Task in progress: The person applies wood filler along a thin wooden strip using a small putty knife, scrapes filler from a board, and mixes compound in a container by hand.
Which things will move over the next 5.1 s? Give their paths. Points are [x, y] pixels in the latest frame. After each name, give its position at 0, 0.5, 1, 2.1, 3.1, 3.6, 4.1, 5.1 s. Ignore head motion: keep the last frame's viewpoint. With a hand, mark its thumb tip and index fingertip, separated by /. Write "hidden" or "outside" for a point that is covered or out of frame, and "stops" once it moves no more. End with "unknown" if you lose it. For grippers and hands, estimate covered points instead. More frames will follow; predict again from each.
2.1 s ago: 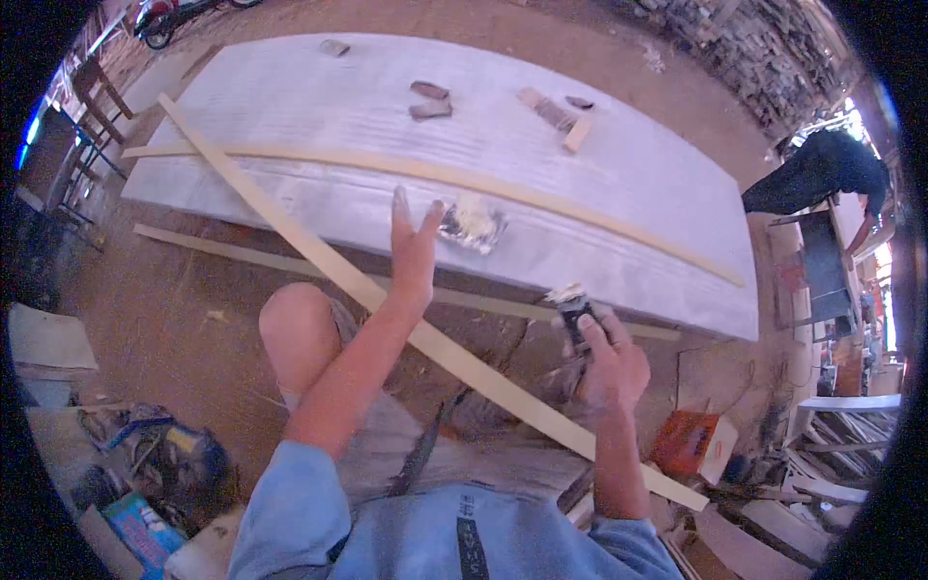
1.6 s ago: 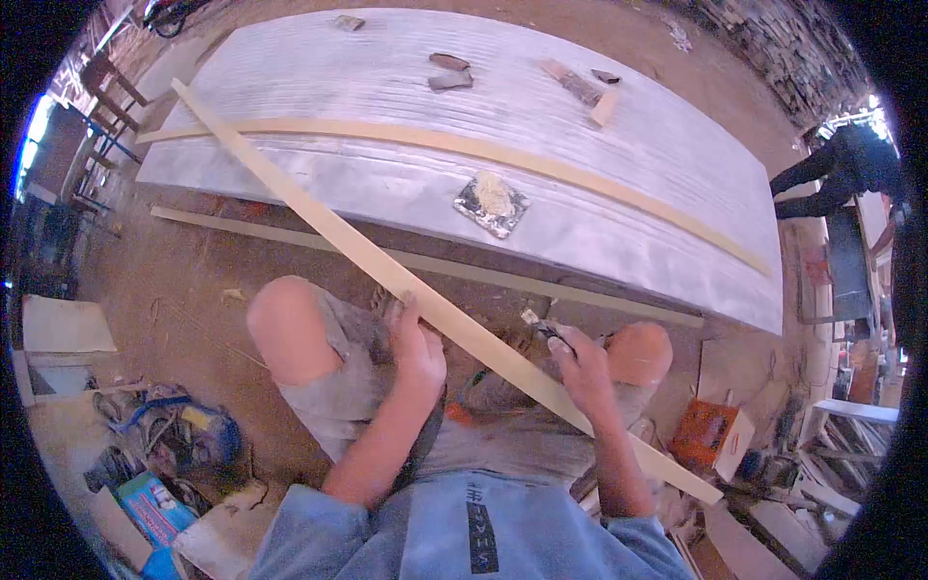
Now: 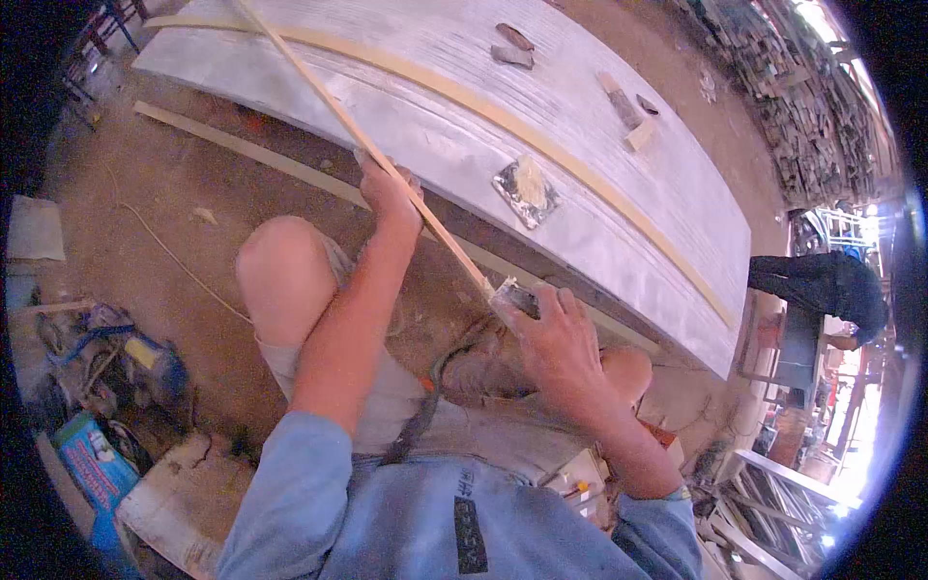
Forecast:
long thin wooden strip: [403, 186] [407, 192] [425, 218] [423, 209] [437, 243] [425, 220] [426, 213] [435, 252]
small putty knife: [515, 302] [511, 286] [560, 352] [519, 289] [597, 396] [524, 316] [522, 300] [608, 407]
right hand: [527, 333]/[505, 303] [523, 317]/[501, 290] [575, 382]/[553, 357] [529, 320]/[511, 289] [605, 423]/[590, 395] [531, 329]/[522, 308] [530, 333]/[516, 304] [613, 429]/[603, 411]

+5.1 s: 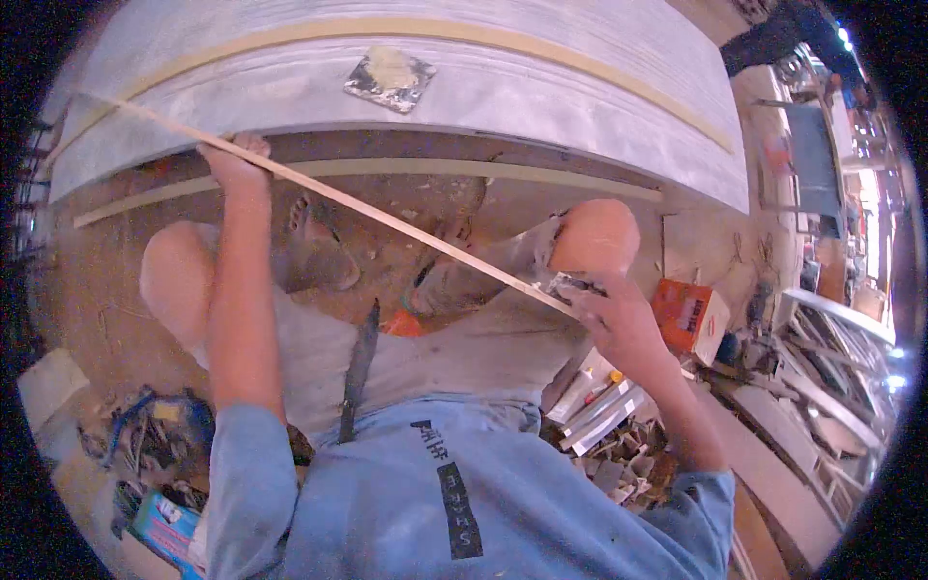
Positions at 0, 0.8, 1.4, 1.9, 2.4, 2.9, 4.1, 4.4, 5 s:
long thin wooden strip: [319, 188] [309, 159] [273, 142] [295, 147] [322, 158] [331, 166] [321, 160] [331, 164] [341, 170]
small putty knife: [577, 286] [391, 200] [289, 142] [358, 177] [466, 218] [473, 222] [434, 202] [472, 220] [551, 259]
left hand: [193, 144]/[232, 134] [219, 144]/[261, 139] [218, 142]/[261, 132] [224, 143]/[265, 136] [224, 141]/[269, 132] [219, 141]/[269, 132] [218, 141]/[267, 134] [219, 142]/[270, 127] [218, 136]/[272, 124]
right hand: [593, 314]/[572, 293] [420, 221]/[397, 191] [309, 164]/[287, 143] [386, 200]/[360, 185] [497, 254]/[459, 229] [498, 248]/[468, 216] [458, 233]/[421, 208] [496, 254]/[463, 229] [570, 294]/[544, 264]

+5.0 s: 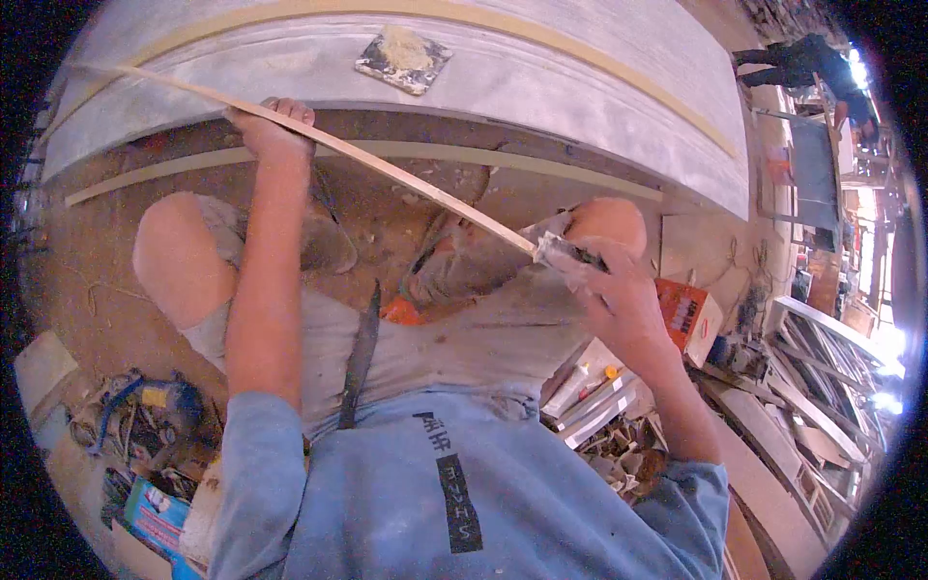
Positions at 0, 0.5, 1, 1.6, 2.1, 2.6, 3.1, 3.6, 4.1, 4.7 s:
long thin wooden strip: [348, 149] [347, 149] [351, 156] [355, 163] [361, 156] [346, 143] [350, 144] [349, 145] [361, 156] [373, 169]
small putty knife: [566, 254] [559, 240] [546, 245] [600, 286] [612, 256] [495, 213] [506, 211] [480, 192] [586, 268] [657, 317]
left hand: [221, 109]/[278, 99] [220, 108]/[276, 100] [223, 112]/[280, 95] [221, 110]/[267, 111] [232, 114]/[288, 124] [223, 111]/[283, 95] [224, 111]/[280, 101] [222, 110]/[279, 100] [222, 107]/[279, 99] [224, 102]/[269, 109]
right hand: [583, 290]/[558, 258] [581, 277]/[560, 242] [568, 285]/[536, 250] [614, 324]/[591, 286] [622, 281]/[616, 246] [518, 246]/[493, 212] [531, 253]/[497, 217] [507, 229]/[471, 200] [606, 304]/[576, 271] [659, 341]/[650, 318]

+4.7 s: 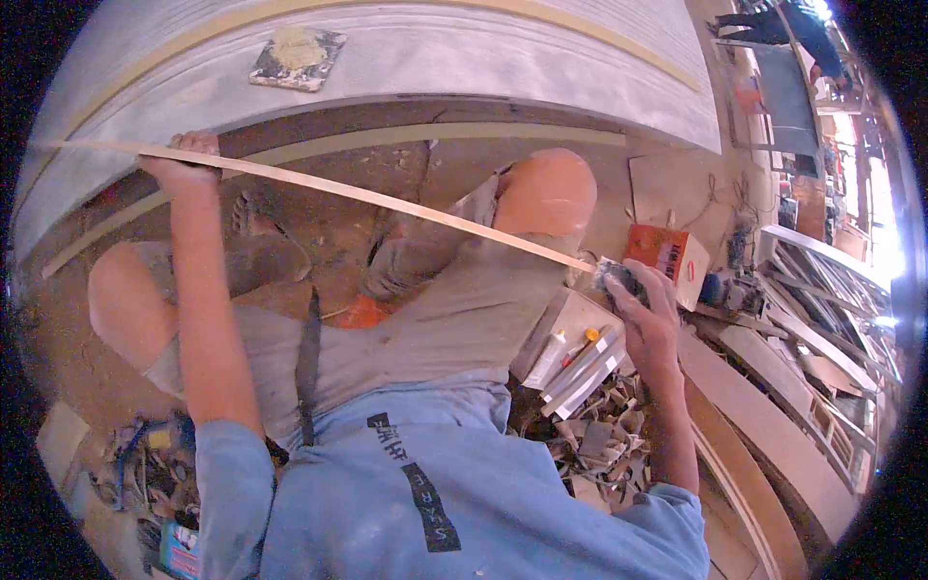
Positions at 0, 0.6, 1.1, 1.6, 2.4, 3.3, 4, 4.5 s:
long thin wooden strip: [290, 177] [286, 172] [273, 167] [270, 164] [262, 163] [235, 154] [248, 161] [255, 159]
small putty knife: [619, 280] [536, 249] [473, 220] [476, 216] [301, 166] [271, 174] [300, 185] [300, 174]
left hand: [135, 157]/[176, 150] [134, 159]/[181, 140] [137, 160]/[186, 136] [136, 159]/[186, 134] [134, 164]/[185, 135] [141, 160]/[189, 132] [137, 166]/[185, 143] [137, 171]/[186, 140]
right hand: [627, 306]/[610, 283] [565, 280]/[536, 256] [518, 258]/[481, 233] [508, 257]/[469, 227] [330, 192]/[300, 173] [293, 199]/[261, 187] [324, 200]/[308, 180] [329, 206]/[295, 177]

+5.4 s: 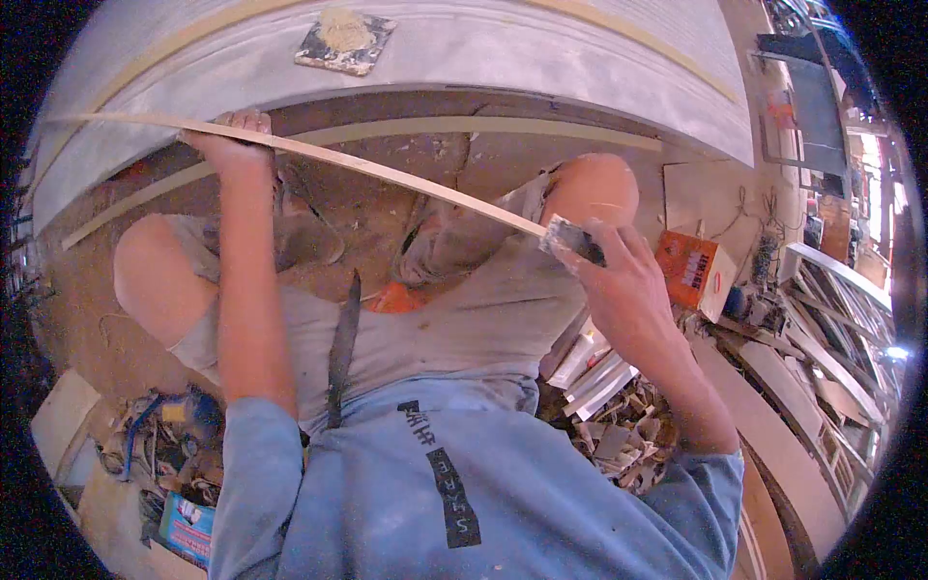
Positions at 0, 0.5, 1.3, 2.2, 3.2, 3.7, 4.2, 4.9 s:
long thin wooden strip: [326, 155] [324, 154] [252, 134] [314, 147] [334, 159] stops
small putty knife: [573, 241] [577, 241] [254, 134] [559, 225] [633, 273] [636, 278] [630, 275] [653, 290]
right hand: [597, 285]/[565, 247] [598, 270]/[582, 238] [279, 155]/[257, 142] [593, 262]/[552, 239] [642, 297]/[619, 274] [646, 301]/[634, 272] [647, 307]/[622, 276] [658, 312]/[645, 293]

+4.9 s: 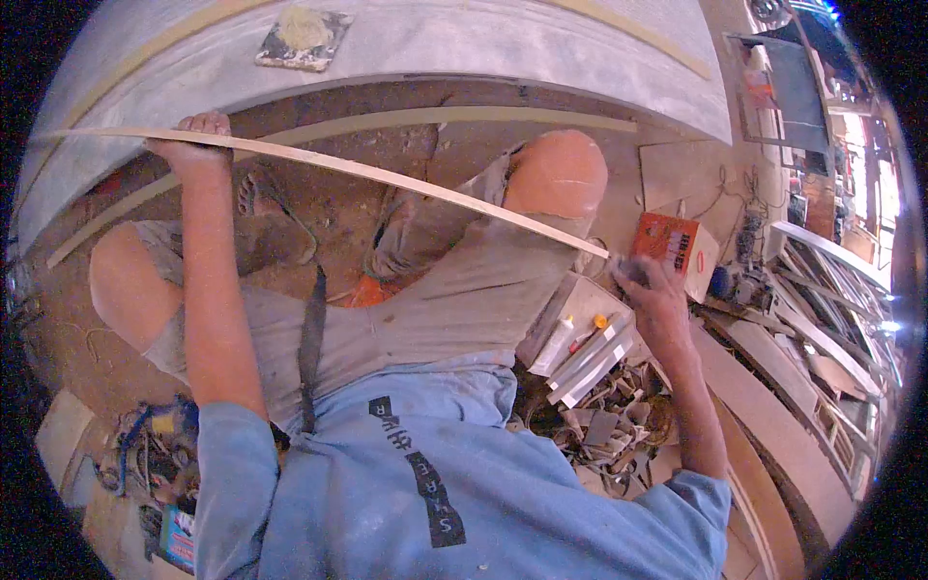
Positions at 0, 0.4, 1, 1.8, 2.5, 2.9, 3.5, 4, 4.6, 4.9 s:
long thin wooden strip: [297, 155] [266, 156] [210, 153] [212, 155] [203, 152] [172, 152] [170, 164] [137, 164] stops
small putty knife: [629, 271] [599, 211] [320, 170] [241, 159] [385, 173] [359, 189] [208, 163] [189, 196] [208, 164] [183, 176]
left hand: [142, 147]/[187, 132] [171, 162]/[224, 145] [182, 169]/[226, 161] [180, 164]/[220, 159] [173, 166]/[218, 159] [159, 171]/[201, 162] [156, 175]/[186, 161] [143, 176]/[175, 172] [146, 172]/[183, 160] [139, 180]/[179, 163]
right hand: [636, 294]/[621, 275] [610, 245]/[598, 209] [340, 185]/[321, 165] [272, 189]/[237, 171] [419, 206]/[380, 173] [382, 214]/[356, 172] [223, 176]/[208, 147] [194, 206]/[184, 182] [223, 179]/[199, 155] [200, 195]/[187, 179]

